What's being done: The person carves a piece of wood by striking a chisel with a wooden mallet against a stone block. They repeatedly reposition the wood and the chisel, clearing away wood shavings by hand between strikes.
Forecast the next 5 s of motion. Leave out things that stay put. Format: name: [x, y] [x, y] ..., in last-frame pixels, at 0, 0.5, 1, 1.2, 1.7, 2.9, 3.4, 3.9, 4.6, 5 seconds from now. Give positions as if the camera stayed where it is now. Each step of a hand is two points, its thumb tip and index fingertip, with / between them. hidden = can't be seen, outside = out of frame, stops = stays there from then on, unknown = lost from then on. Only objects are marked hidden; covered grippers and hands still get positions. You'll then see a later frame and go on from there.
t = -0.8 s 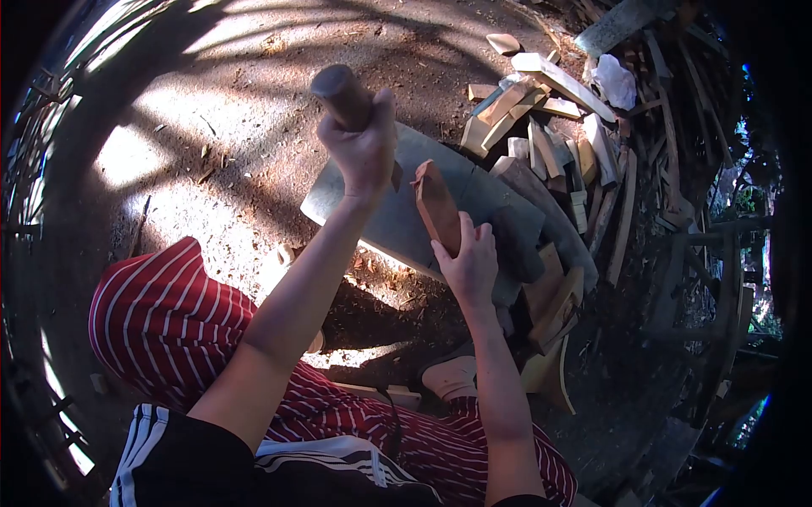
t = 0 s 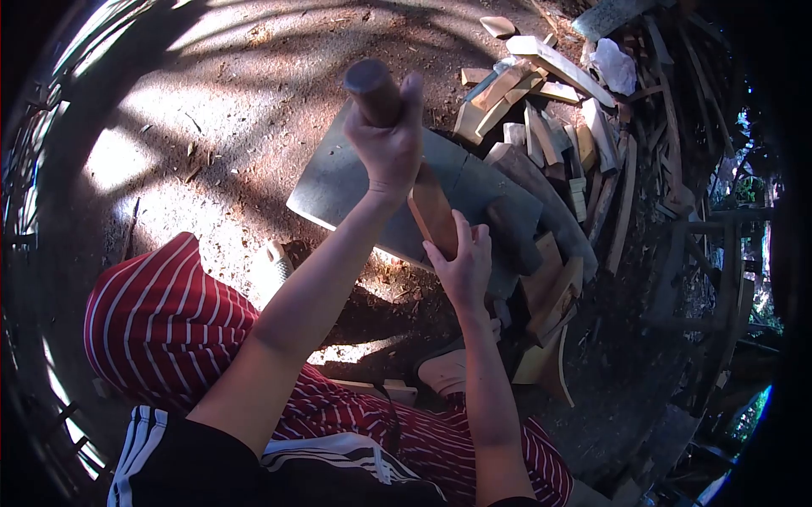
wooden-handled chisel: [383, 110] [441, 118] [458, 127] [462, 130] [482, 143] [475, 150] [442, 127] [356, 108] [393, 101] [370, 94]
dark wooden block mallet: [513, 236] [518, 230] [485, 103] [563, 77] [661, 88] [634, 105] [550, 160] [454, 220] [445, 219] [492, 172]
reddish-brown pointed wood piece: [434, 213] [407, 228] stops
left hand: [415, 82]/[409, 100] [471, 111]/[453, 98] [489, 135]/[470, 111] [487, 136]/[469, 114] [499, 152]/[480, 131] [494, 161]/[477, 136] [461, 124]/[448, 116] [378, 84]/[375, 105] [422, 86]/[410, 93] [401, 77]/[391, 94]
right hand: [430, 246]/[457, 212] [511, 244]/[536, 222] [518, 169]/[558, 67] [564, 155]/[610, 75] [620, 156]/[642, 83] [554, 174]/[608, 80] [543, 201]/[591, 140] [447, 235]/[473, 210] [441, 230]/[464, 202] [476, 194]/[496, 164]

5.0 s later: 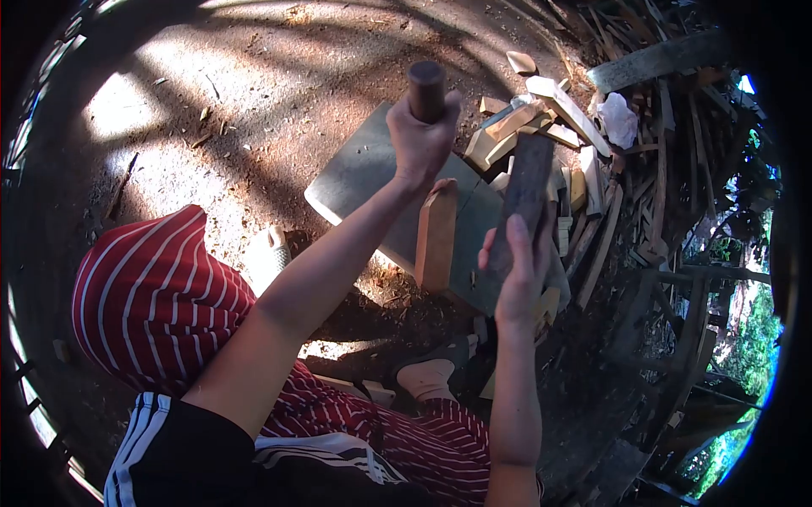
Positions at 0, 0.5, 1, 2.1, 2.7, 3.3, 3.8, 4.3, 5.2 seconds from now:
wooden-handled chisel: [428, 109] [432, 134] [419, 126] [433, 128] [488, 158] [479, 151] [432, 130] [404, 108] [413, 102]
dark wooden block mallet: [523, 205] [451, 246] [452, 245] [451, 245] [659, 182] [626, 156] [524, 203] [492, 247] [492, 247]
left hand: [461, 101]/[446, 114] [464, 119]/[446, 134] [455, 110]/[439, 131] [468, 115]/[452, 131] [512, 159]/[505, 141] [501, 153]/[491, 141] [463, 124]/[450, 128] [434, 91]/[425, 109] [451, 88]/[439, 101]
right hand: [509, 222]/[521, 198] [440, 268]/[478, 241] [442, 266]/[476, 238] [441, 266]/[473, 239] [602, 216]/[645, 176] [570, 171]/[609, 111] [509, 226]/[552, 198] [436, 261]/[466, 229] [451, 263]/[462, 237]

